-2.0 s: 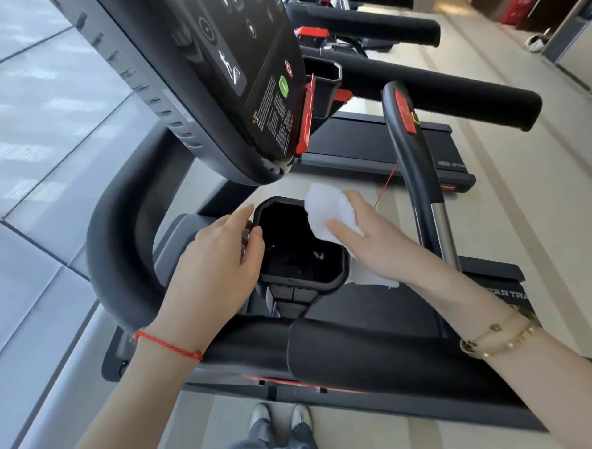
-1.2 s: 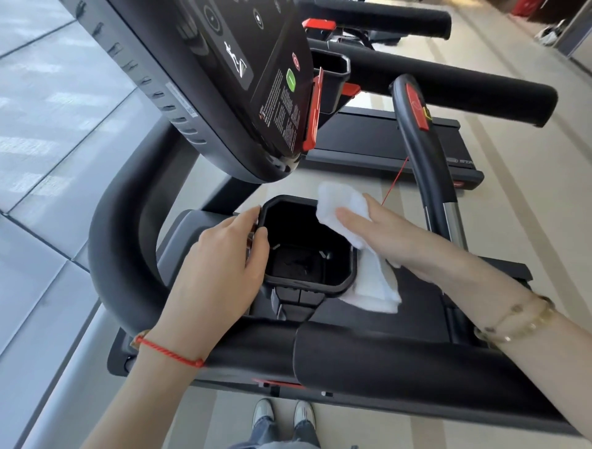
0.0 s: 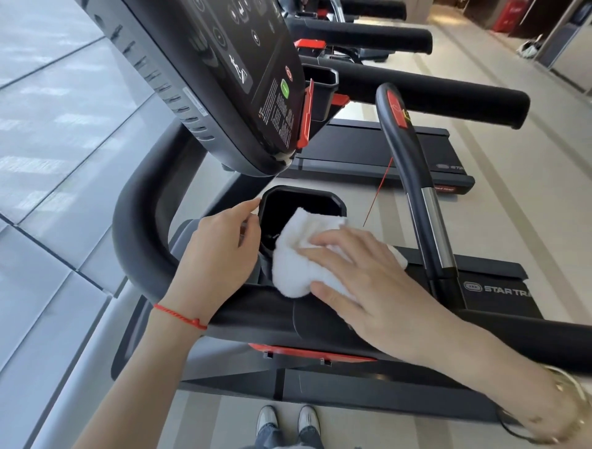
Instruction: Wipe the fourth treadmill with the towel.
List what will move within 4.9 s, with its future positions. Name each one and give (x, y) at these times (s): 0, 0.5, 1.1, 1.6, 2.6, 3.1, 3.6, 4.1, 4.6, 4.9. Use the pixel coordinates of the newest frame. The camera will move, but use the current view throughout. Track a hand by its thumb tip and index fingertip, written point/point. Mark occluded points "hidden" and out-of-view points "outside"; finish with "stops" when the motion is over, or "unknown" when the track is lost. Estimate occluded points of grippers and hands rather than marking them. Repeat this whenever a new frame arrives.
white towel: (307, 250) (316, 255) (343, 233) (331, 206) (307, 191) (274, 197) (298, 220) (329, 231) (320, 184) (313, 180)
left hand: (251, 214)/(263, 195) (255, 216)/(264, 197) (264, 221)/(264, 197) (253, 220)/(259, 201) (237, 222)/(257, 205) (232, 222)/(255, 211) (220, 218)/(239, 219) (268, 217)/(262, 199) (271, 224)/(261, 197) (272, 224)/(262, 197)
right hand: (314, 282)/(297, 251) (331, 286)/(317, 250) (335, 205)/(336, 205) (322, 196)/(309, 175) (296, 194)/(288, 188) (272, 200)/(261, 186) (286, 260)/(268, 237) (373, 276)/(337, 248) (318, 205)/(327, 168) (308, 196)/(307, 185)

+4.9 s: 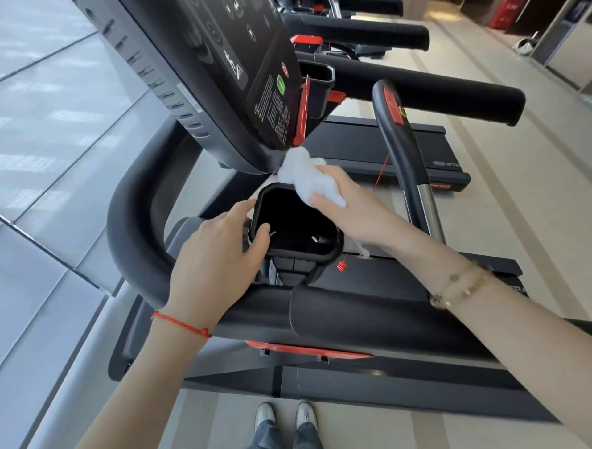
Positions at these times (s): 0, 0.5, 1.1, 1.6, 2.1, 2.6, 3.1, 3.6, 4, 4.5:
white towel: (309, 178) (295, 214) (287, 222) (288, 220) (286, 235) (289, 246) (281, 243) (287, 236) (289, 246) (280, 245)
right hand: (304, 194)/(303, 183) (301, 231)/(297, 237) (299, 253)/(276, 248) (288, 245)/(289, 232) (284, 249)/(282, 235) (291, 256)/(284, 250) (290, 241)/(283, 246) (287, 247)/(283, 237) (292, 259)/(300, 247) (285, 246)/(283, 248)

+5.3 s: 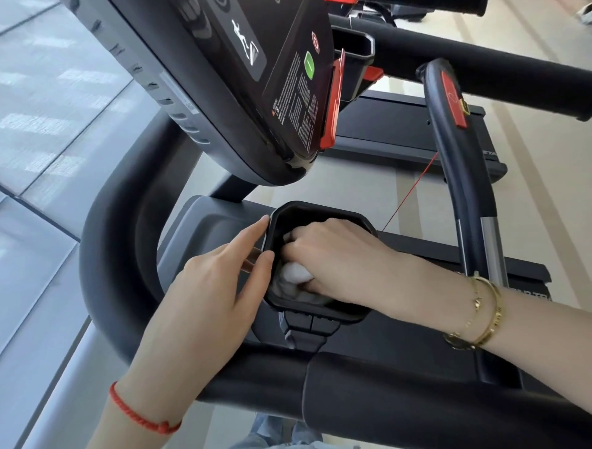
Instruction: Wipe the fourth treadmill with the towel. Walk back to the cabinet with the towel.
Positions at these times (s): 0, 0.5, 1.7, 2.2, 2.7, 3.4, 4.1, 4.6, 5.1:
white towel: (296, 275) (309, 277) (386, 322) (375, 354) (438, 365) (548, 389) outside outside outside
left hand: (273, 258)/(279, 215) (271, 257)/(274, 212) (277, 322)/(287, 292) (281, 335)/(291, 304) (280, 340)/(293, 309) (434, 382)/(446, 366) outside outside outside
right hand: (310, 273)/(304, 270) (309, 293)/(311, 280) (375, 346)/(364, 296) (355, 379)/(359, 325) (415, 380)/(430, 342) (521, 414)/(538, 370) outside outside outside

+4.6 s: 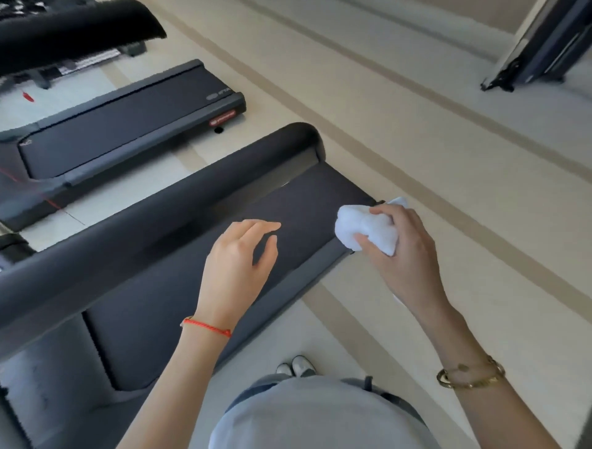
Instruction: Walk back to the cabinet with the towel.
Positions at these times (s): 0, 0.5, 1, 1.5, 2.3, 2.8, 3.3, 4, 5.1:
white towel: (367, 227) (425, 266) (526, 202) (557, 139) (545, 34) outside outside outside outside
left hand: (268, 239)/(276, 227) (320, 240)/(330, 233) (426, 178)/(434, 171) (476, 121)/(480, 117) (489, 29)/(490, 27) outside outside outside outside
right hand: (360, 237)/(371, 214) (418, 271)/(432, 258) (520, 204)/(530, 196) (554, 140)/(559, 136) (543, 35)/(547, 32) outside outside outside outside

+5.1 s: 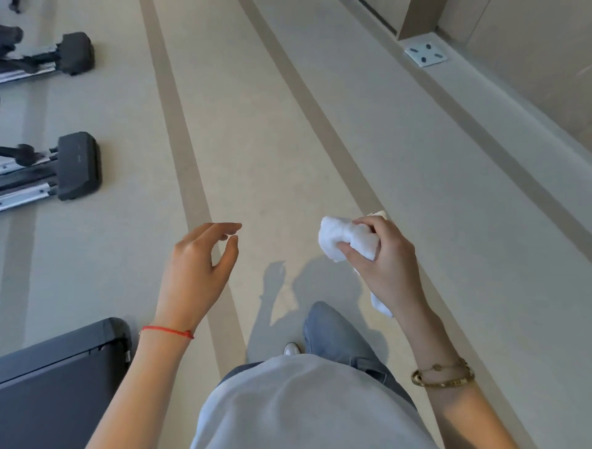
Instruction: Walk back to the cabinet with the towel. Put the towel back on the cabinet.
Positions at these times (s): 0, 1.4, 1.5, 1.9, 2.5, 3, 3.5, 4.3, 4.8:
white towel: (350, 238) outside outside outside outside outside outside outside outside
left hand: (229, 239)/(237, 229) outside outside outside outside outside outside outside outside
right hand: (344, 243)/(354, 232) outside outside outside outside outside outside outside outside

